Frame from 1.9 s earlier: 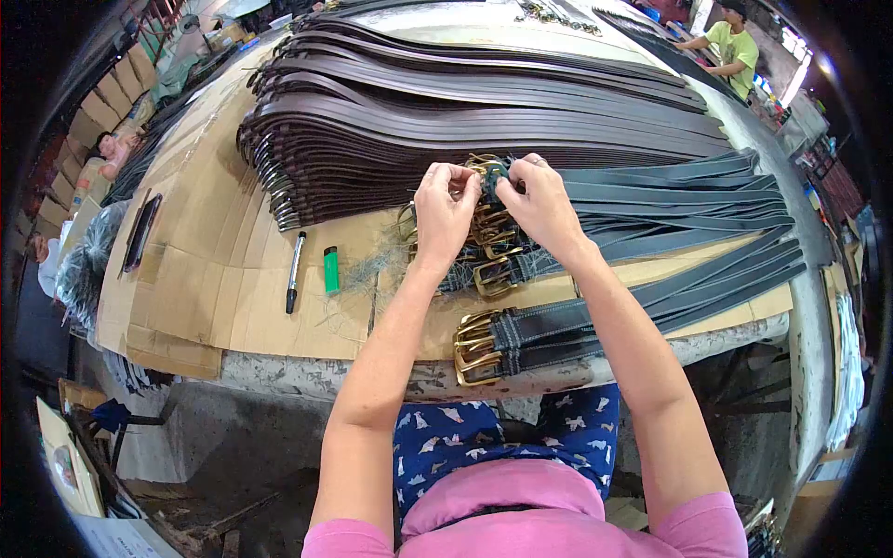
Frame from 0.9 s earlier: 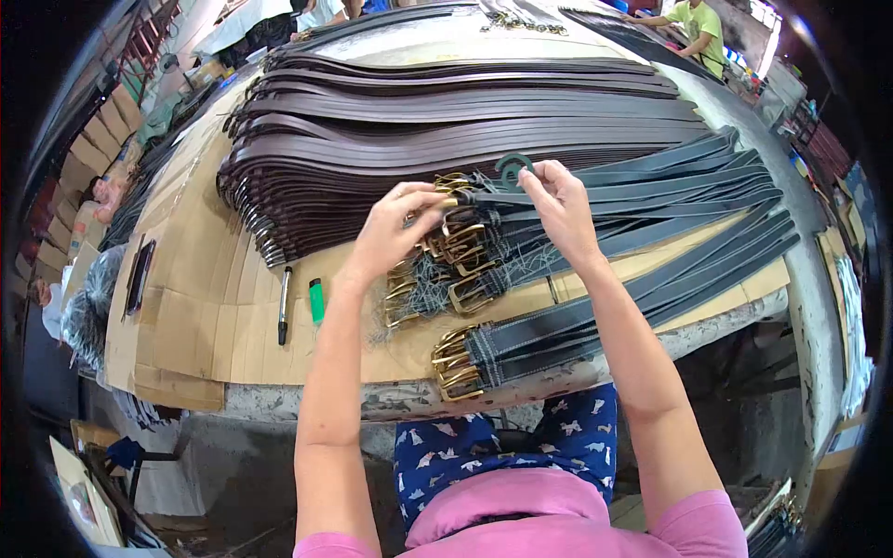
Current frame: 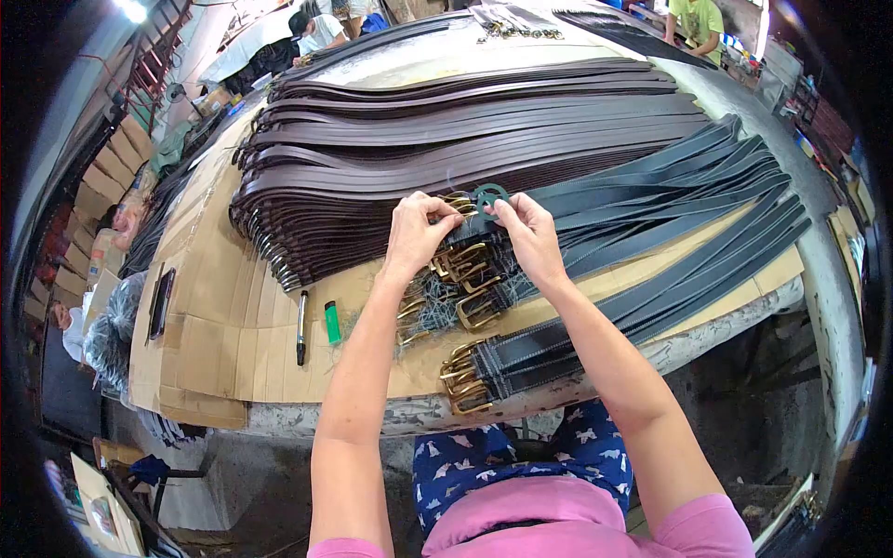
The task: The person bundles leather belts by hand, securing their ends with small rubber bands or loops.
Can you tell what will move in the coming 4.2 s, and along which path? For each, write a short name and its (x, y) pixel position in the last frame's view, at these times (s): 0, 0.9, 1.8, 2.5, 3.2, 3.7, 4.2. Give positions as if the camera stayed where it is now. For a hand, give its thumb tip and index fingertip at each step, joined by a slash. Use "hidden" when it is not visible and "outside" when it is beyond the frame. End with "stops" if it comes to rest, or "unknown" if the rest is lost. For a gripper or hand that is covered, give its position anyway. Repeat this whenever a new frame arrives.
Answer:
small dark green ring-shaped tool: (490, 199) (479, 213) (462, 223) (463, 221) (502, 218) (505, 218) (489, 233)
dark blue-grey leather belt with buckle: (607, 187) (605, 196) (593, 198) (591, 198) (604, 198) stops
left hand: (457, 219)/(451, 213) (449, 217)/(442, 219) (438, 220)/(431, 225) (439, 226)/(434, 232) (475, 253)/(459, 231) (474, 238)/(469, 235) (462, 235)/(456, 235)
right hand: (497, 202)/(499, 220) (483, 218)/(495, 222) (468, 225)/(479, 226) (469, 226)/(482, 229) (510, 216)/(509, 229) (512, 222)/(510, 233) (498, 242)/(509, 244)

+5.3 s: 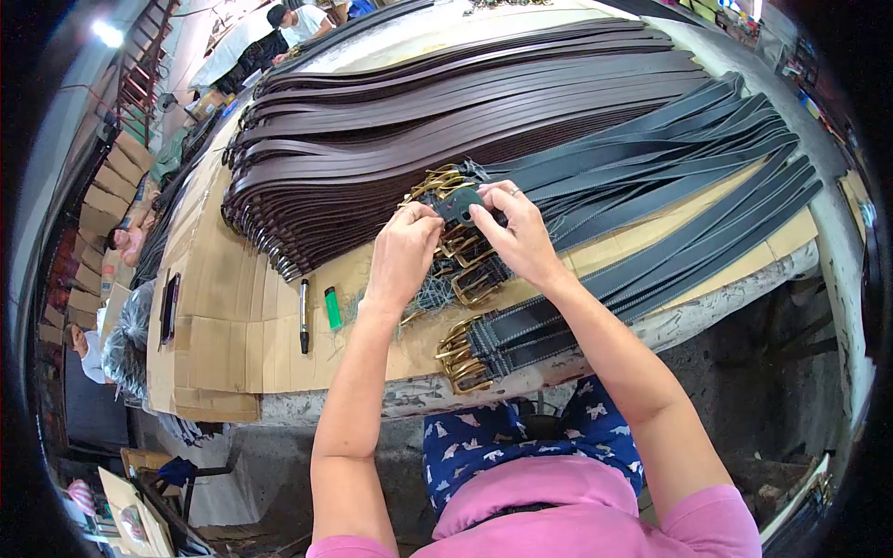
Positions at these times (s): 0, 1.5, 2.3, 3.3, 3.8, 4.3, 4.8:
small dark green ring-shaped tool: (465, 204) (462, 208) (457, 195) (457, 199) (481, 195) (492, 197) (496, 196)
left hand: (439, 230)/(437, 226) (431, 223)/(427, 217) (430, 207)/(423, 201) (428, 214)/(422, 207) (404, 222)/(406, 213) (445, 206)/(450, 199) (447, 206)/(447, 203)
right hand: (476, 210)/(486, 209) (470, 218)/(483, 218) (466, 202)/(475, 201) (467, 204)/(477, 206) (490, 197)/(497, 198) (499, 199)/(502, 205) (502, 198)/(507, 209)

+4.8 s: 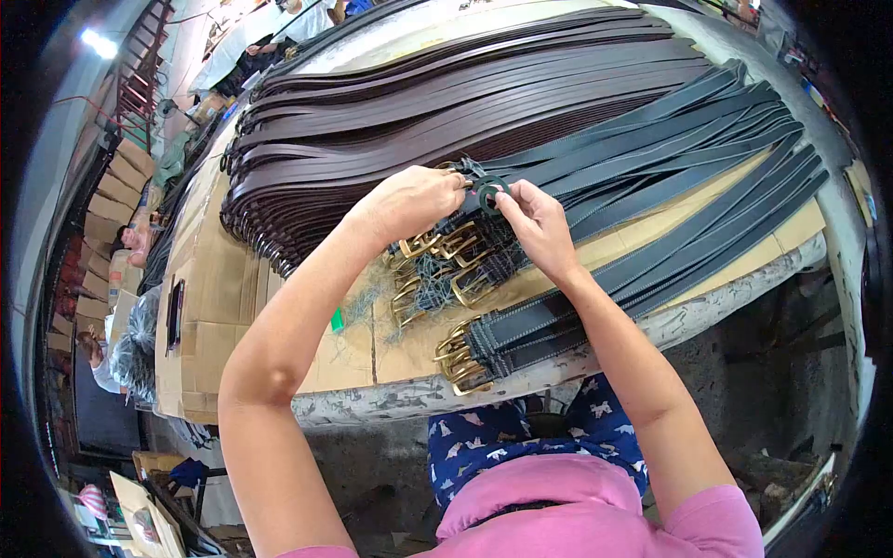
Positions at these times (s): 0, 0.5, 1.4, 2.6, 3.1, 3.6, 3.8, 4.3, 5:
small dark green ring-shaped tool: (493, 194) (495, 195) (477, 171) (474, 187) (477, 187) (473, 195) (467, 199) stops
right hand: (499, 196)/(505, 206) (502, 197)/(506, 210) (485, 175)/(491, 190) (478, 193)/(488, 200) (485, 192)/(491, 202) (479, 197)/(485, 199) (476, 202)/(487, 203) (470, 208)/(485, 211) (468, 207)/(484, 212)

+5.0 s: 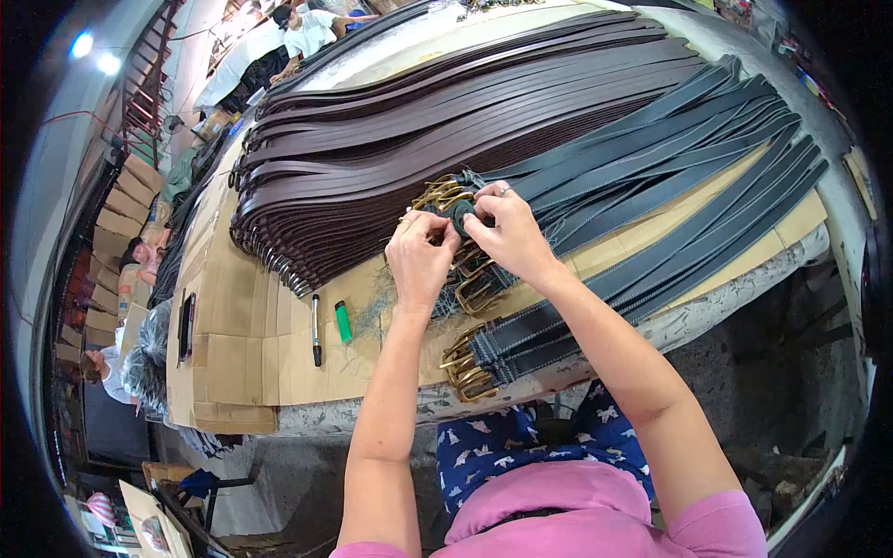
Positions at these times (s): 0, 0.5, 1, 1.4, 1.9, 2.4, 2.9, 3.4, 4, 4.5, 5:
small dark green ring-shaped tool: (465, 215) (464, 214) (463, 213) (475, 193) (509, 182) (646, 115) (817, 94) (803, 149) (777, 205) (785, 291) (782, 287)
dark blue-grey leather belt with buckle: (600, 167) (600, 167) (598, 166) (601, 162) (607, 165) (612, 176) (627, 243) (689, 294) (675, 297) (684, 295) (684, 294)
left hand: (448, 228)/(442, 225) (449, 228)/(443, 227) (444, 229)/(439, 224) (428, 221)/(418, 206) (461, 240)/(448, 218) (362, 293)/(354, 292) (341, 395)/(319, 366) (492, 398)/(468, 359) (558, 380)/(536, 361) (554, 384)/(539, 363) (543, 371)/(531, 351)
right hand: (468, 218)/(484, 222) (468, 219)/(485, 223) (469, 217)/(485, 221) (482, 198)/(484, 206) (523, 183)/(514, 180) (658, 117)/(645, 117) unknown

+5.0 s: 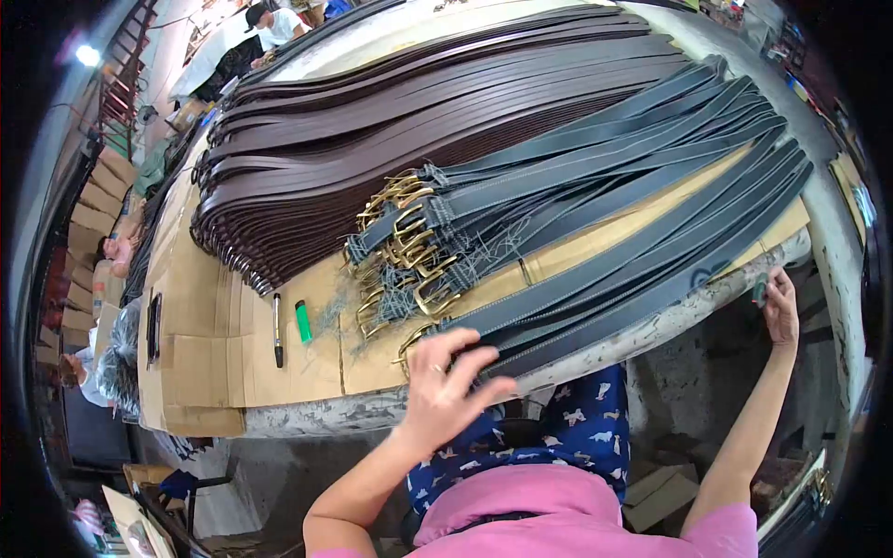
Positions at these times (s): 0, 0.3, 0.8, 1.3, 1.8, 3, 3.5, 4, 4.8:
small dark green ring-shaped tool: (760, 292) (688, 225) (467, 191) (452, 208) (447, 221) (465, 192) (462, 195) (461, 197) (471, 189)
left hand: (503, 378)/(489, 358) (432, 251)/(420, 234) (440, 225)/(432, 220) (428, 231)/(427, 223) (429, 234)/(426, 226) (424, 202)/(426, 191) (429, 199)/(423, 191) (433, 202)/(423, 197) (407, 195)/(405, 183)
right hand: (767, 281)/(768, 276) (700, 236)/(695, 235) (474, 198)/(478, 208) (460, 213)/(470, 215) (455, 228)/(469, 229) (470, 199)/(480, 201) (470, 202)/(480, 206) (468, 204)/(480, 209) (476, 196)/(487, 201)

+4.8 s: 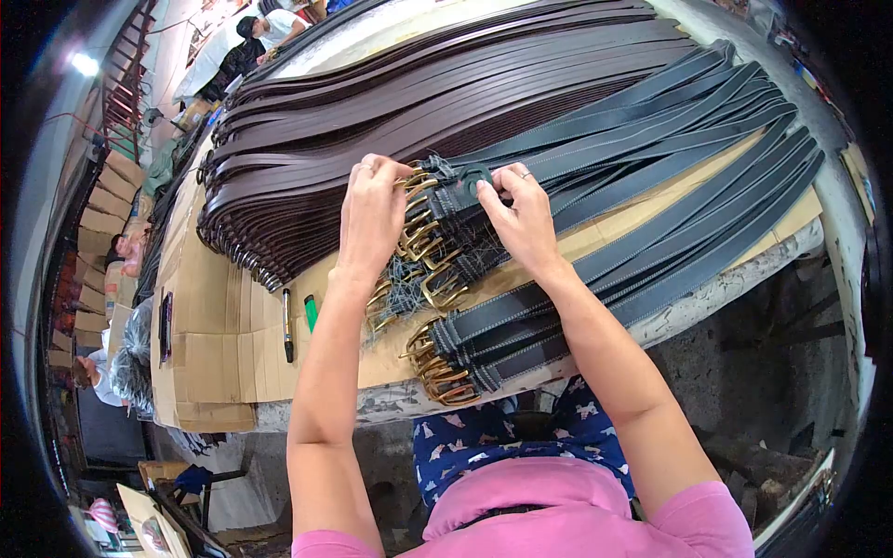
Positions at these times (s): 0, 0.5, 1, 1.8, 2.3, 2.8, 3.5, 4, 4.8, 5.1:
small dark green ring-shaped tool: (476, 180) (488, 180) (476, 203) (475, 200) (443, 193) (438, 193) (462, 143) (447, 169) (435, 187) (425, 195)
dark blue-grey leather belt with buckle: (597, 153) (606, 151) (605, 155) (601, 160) (582, 158) (576, 160) (563, 148) (573, 143) (569, 145) (566, 147)
left hand: (410, 187)/(408, 176) (448, 205)/(446, 202) (448, 211)/(444, 207) (439, 206)/(437, 199) (418, 198)/(414, 196) (420, 196)/(415, 198) (422, 211)/(419, 203) (397, 205)/(402, 198) (403, 207)/(398, 203) (393, 207)/(388, 206)
right hand: (481, 186)/(492, 191) (492, 183)/(499, 192) (481, 207)/(491, 211) (482, 206)/(495, 211) (448, 193)/(467, 197) (445, 195)/(464, 201) (474, 156)/(472, 160) (458, 171)/(453, 186) (441, 192)/(454, 201) (431, 199)/(446, 201)

